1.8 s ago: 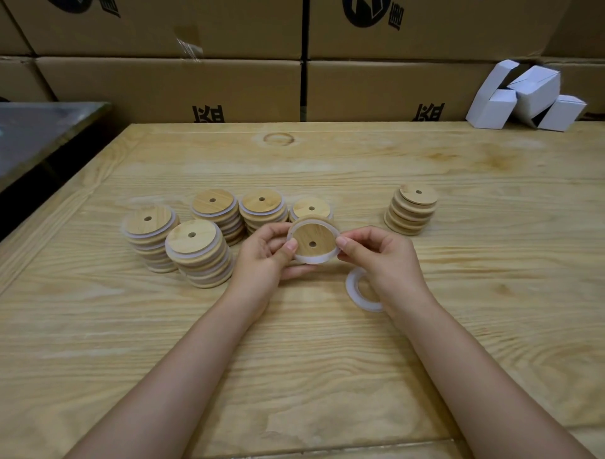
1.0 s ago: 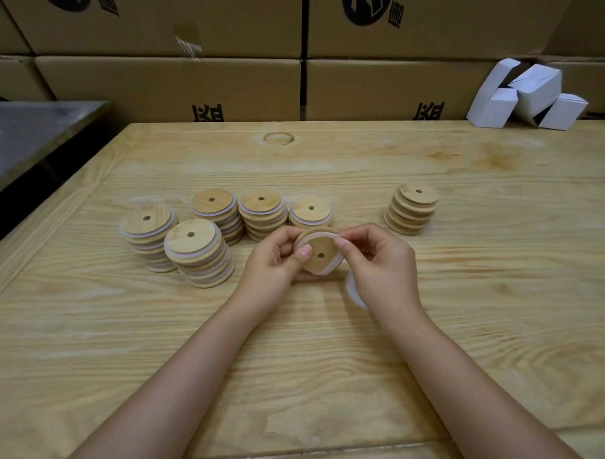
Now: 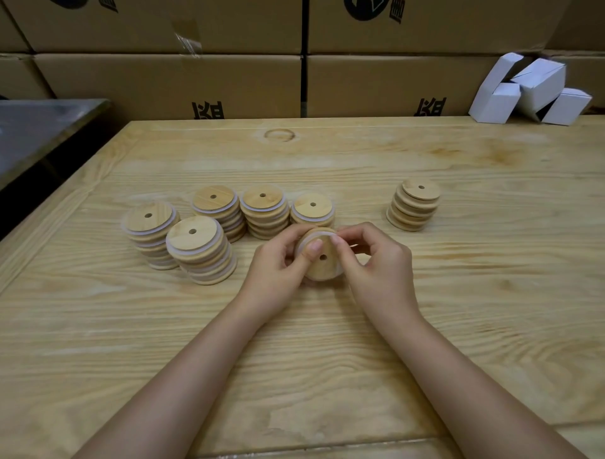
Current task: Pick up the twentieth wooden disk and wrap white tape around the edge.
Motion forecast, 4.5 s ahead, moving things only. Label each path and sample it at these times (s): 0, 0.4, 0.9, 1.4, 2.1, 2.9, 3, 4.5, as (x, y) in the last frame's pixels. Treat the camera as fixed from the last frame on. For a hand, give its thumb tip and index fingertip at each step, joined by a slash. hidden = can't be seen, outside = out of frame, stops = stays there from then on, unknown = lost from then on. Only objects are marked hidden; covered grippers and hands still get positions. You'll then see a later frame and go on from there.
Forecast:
wooden disk with hole: (322, 255) (313, 249) (311, 245) (306, 242) (305, 240) (302, 241) (302, 244) (302, 253)
white translucent ring: (322, 255) (314, 250) (311, 245) (308, 243) (307, 239) (304, 243) (303, 245) (301, 255)
left hand: (321, 241)/(326, 231) (307, 237)/(314, 226) (302, 231)/(309, 225) (296, 227)/(302, 219) (290, 224)/(299, 220) (292, 224)/(308, 222) (291, 226)/(310, 223) (302, 233)/(317, 243)
right hand: (332, 238)/(332, 237) (330, 236)/(332, 238) (328, 240)/(330, 236) (327, 238)/(329, 238) (325, 240)/(329, 247) (335, 232)/(329, 232) (336, 237)/(329, 231) (312, 250)/(317, 256)

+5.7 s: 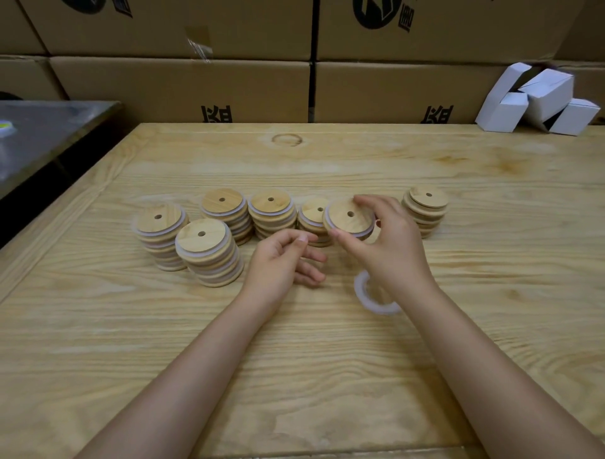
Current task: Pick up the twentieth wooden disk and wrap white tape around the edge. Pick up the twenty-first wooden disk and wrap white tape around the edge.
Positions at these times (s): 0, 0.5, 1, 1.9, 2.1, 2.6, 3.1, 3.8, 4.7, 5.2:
wooden disk with hole: (350, 218) (325, 204) (320, 205) stops
wooden disk with hole: (428, 197) (428, 197) (428, 197) (402, 187) (352, 224) (329, 255) (328, 256) (332, 259) stops
white translucent ring: (350, 221) (325, 207) (319, 208) stops
white translucent ring: (377, 292) (377, 292) (377, 292) (377, 292) (377, 292) (377, 292) (378, 297) (341, 266) (341, 271) (338, 271)
left hand: (305, 236)/(318, 240) (309, 241)/(321, 244) (310, 243)/(322, 245) (306, 246)/(323, 245) (311, 227)/(330, 242) (321, 246)/(328, 241) (321, 248)/(326, 238) (328, 255)/(327, 240) (329, 250)/(323, 254) (316, 247)/(317, 252)
right hand: (330, 229)/(352, 195) (311, 215)/(329, 183) (308, 216)/(331, 172) (384, 191)/(404, 161) (333, 241)/(348, 204) (379, 266)/(361, 258) (371, 271)/(360, 267) (352, 248)/(355, 246) (350, 247)/(350, 249) (349, 251)/(348, 254)

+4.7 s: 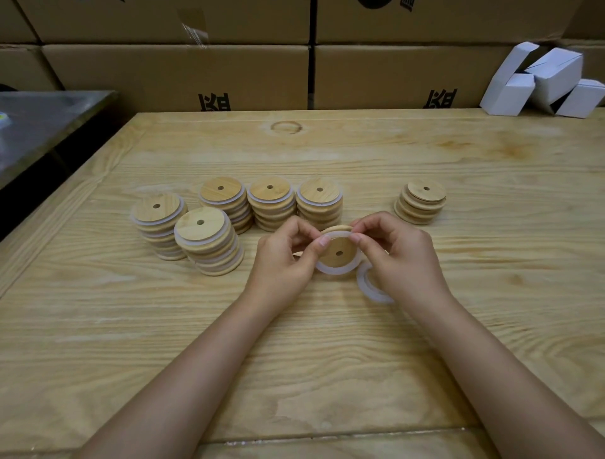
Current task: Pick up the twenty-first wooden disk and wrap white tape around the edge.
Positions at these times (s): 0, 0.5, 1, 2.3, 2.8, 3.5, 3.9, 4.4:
wooden disk with hole: (337, 249) (335, 249) (338, 246) (327, 239) (333, 237) (333, 264) (339, 259) (337, 249)
white translucent ring: (338, 253) (335, 253) (338, 250) (328, 242) (334, 240) (347, 266) (350, 261) (341, 250)
left hand: (329, 237)/(323, 241) (316, 235)/(316, 239) (321, 240)/(319, 241) (310, 243)/(313, 225) (316, 245)/(314, 230) (316, 234)/(328, 224) (357, 266)/(344, 229) (327, 246)/(340, 225)

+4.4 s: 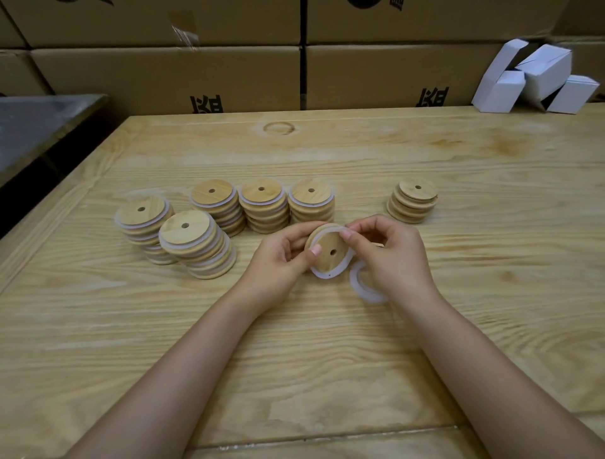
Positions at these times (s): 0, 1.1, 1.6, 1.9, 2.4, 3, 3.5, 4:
wooden disk with hole: (329, 250) (326, 248) (320, 244) (317, 243) (319, 246) (314, 245) (316, 241) (311, 238)
white translucent ring: (332, 252) (327, 251) (321, 247) (318, 246) (319, 249) (315, 247) (316, 242) (312, 240)
left hand: (319, 247)/(331, 226) (321, 238)/(326, 230) (320, 240)/(324, 224) (318, 236)/(319, 223) (323, 238)/(318, 228) (315, 233)/(323, 228) (312, 231)/(313, 225) (304, 224)/(313, 221)
right hand: (342, 230)/(346, 233) (342, 233)/(342, 233) (341, 233)/(339, 234) stops

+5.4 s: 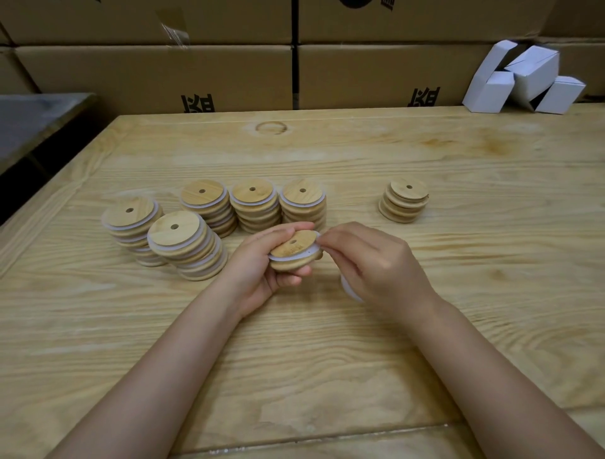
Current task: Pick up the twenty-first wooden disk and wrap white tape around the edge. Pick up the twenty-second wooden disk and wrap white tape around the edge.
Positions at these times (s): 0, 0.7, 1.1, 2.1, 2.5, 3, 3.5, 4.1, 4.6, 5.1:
wooden disk with hole: (296, 250) (295, 255) (305, 243) (324, 234) (341, 221) stops
wooden disk with hole: (408, 189) (408, 189) (408, 189) (408, 189) (408, 189) (408, 189) (408, 198) (323, 233) (299, 237) (305, 243)
white translucent ring: (296, 252) (294, 256) (306, 245) (325, 235) (342, 223) stops
left hand: (294, 229)/(315, 226) (301, 235)/(321, 234) (297, 225)/(312, 222) (309, 233)/(310, 216) (301, 225)/(309, 220) (300, 227)/(311, 226) (301, 230)/(313, 229) (298, 221)/(321, 225) (290, 226)/(299, 215) (297, 231)/(303, 215)
right hand: (330, 241)/(321, 238) (328, 250)/(319, 247) (336, 228)/(328, 225) (311, 250)/(332, 207) (335, 223)/(349, 209) (381, 198)/(406, 166) (401, 215)/(414, 195) (339, 245)/(332, 230) (334, 248)/(322, 209) (358, 262)/(336, 256)

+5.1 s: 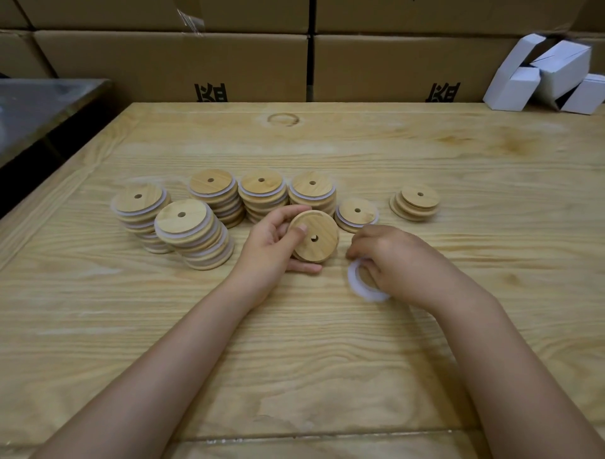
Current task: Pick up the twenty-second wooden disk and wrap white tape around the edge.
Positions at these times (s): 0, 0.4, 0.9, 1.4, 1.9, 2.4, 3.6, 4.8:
wooden disk with hole: (313, 237) (314, 236) (323, 240) (326, 245) (320, 243) (320, 242) (315, 231) (321, 228)
white translucent ring: (371, 279) (369, 274) (332, 243) (327, 248) (322, 247) (322, 247) (317, 234) (324, 229)
left hand: (305, 225)/(312, 209) (304, 224)/(311, 208) (313, 222)/(318, 225) (318, 227)/(316, 228) (305, 224)/(303, 229) (301, 224)/(300, 228) (292, 220)/(290, 224) (303, 225)/(311, 216)
right hand: (366, 259)/(344, 252) (366, 251)/(358, 249) (338, 227)/(336, 224) (331, 230)/(332, 228) (333, 228)/(332, 228) (335, 230)/(334, 230) (333, 225)/(335, 228) (337, 222)/(342, 222)

